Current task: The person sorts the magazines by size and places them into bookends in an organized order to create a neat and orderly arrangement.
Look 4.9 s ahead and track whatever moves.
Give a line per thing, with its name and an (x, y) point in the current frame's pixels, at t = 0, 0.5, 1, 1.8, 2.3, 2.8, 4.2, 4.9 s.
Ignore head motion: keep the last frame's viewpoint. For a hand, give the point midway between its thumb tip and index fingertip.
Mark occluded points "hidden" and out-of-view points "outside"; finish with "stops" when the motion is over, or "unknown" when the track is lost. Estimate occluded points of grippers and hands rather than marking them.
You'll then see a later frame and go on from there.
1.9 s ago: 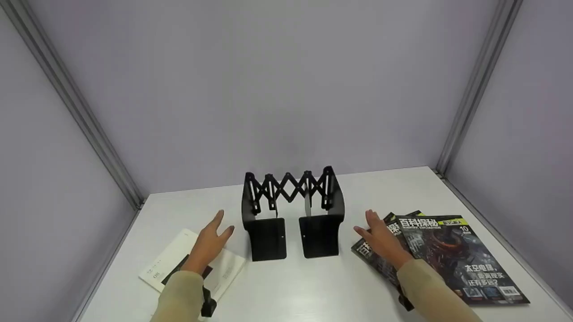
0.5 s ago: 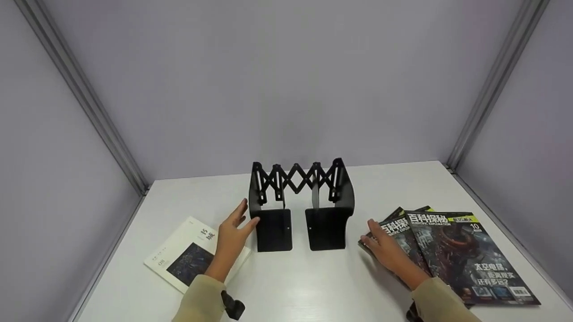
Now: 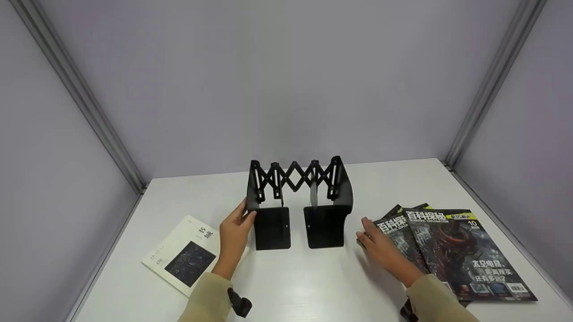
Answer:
right hand: (360, 223) (370, 224) (384, 230) (411, 237) (422, 242) (425, 245) (433, 268) (445, 268)

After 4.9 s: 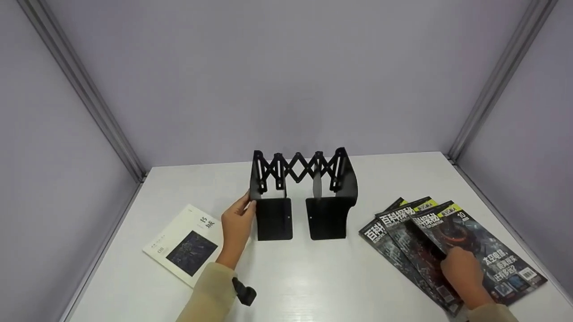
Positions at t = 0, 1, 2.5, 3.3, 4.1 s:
dark-covered science magazine with green back: (474, 250) (463, 248) (427, 221) (416, 221) (403, 220)
right hand: (447, 262) (454, 259) (445, 244) (442, 243) (438, 248)

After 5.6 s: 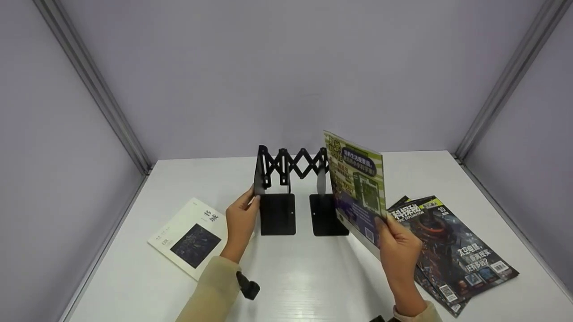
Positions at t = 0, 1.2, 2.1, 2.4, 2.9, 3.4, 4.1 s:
dark-covered science magazine with green back: (357, 191) (336, 184) (325, 184) stops
right hand: (379, 212) (345, 205) (326, 216) (325, 216) (325, 217) (350, 216) (393, 225)

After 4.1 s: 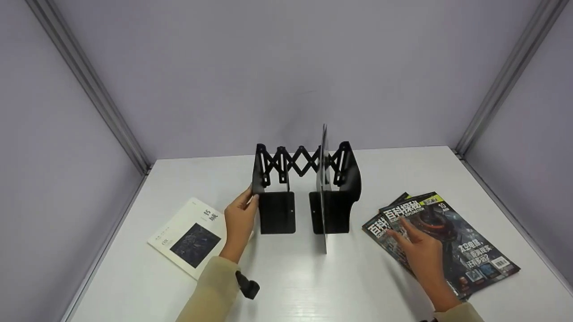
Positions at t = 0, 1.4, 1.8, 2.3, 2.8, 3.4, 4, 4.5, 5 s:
right hand: (393, 222) (413, 241) (409, 251) (410, 249) (415, 256) (422, 253) (433, 244) (446, 246) (450, 245)

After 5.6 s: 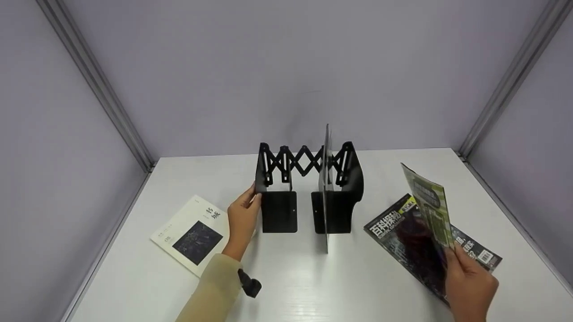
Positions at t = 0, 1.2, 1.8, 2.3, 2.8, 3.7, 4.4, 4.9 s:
dark-covered science magazine with green back: (432, 223) (420, 219) (403, 218) (386, 211) (372, 199) (353, 187) (343, 185) (336, 187)
right hand: (450, 242) (457, 242) (447, 242) (424, 230) (405, 217) (377, 202) (356, 205) (345, 211)

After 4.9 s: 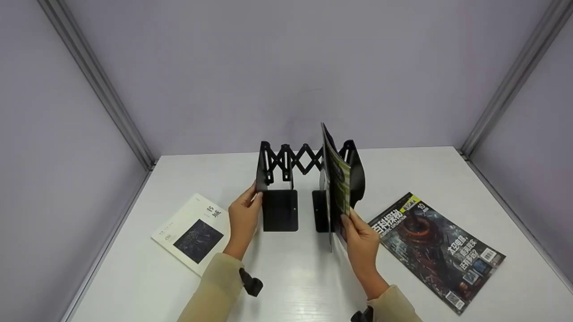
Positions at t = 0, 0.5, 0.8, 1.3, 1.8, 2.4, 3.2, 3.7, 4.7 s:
right hand: (346, 209) (338, 212) (334, 212) (329, 213) (328, 216) (345, 219) (382, 227) (400, 235) (406, 253)

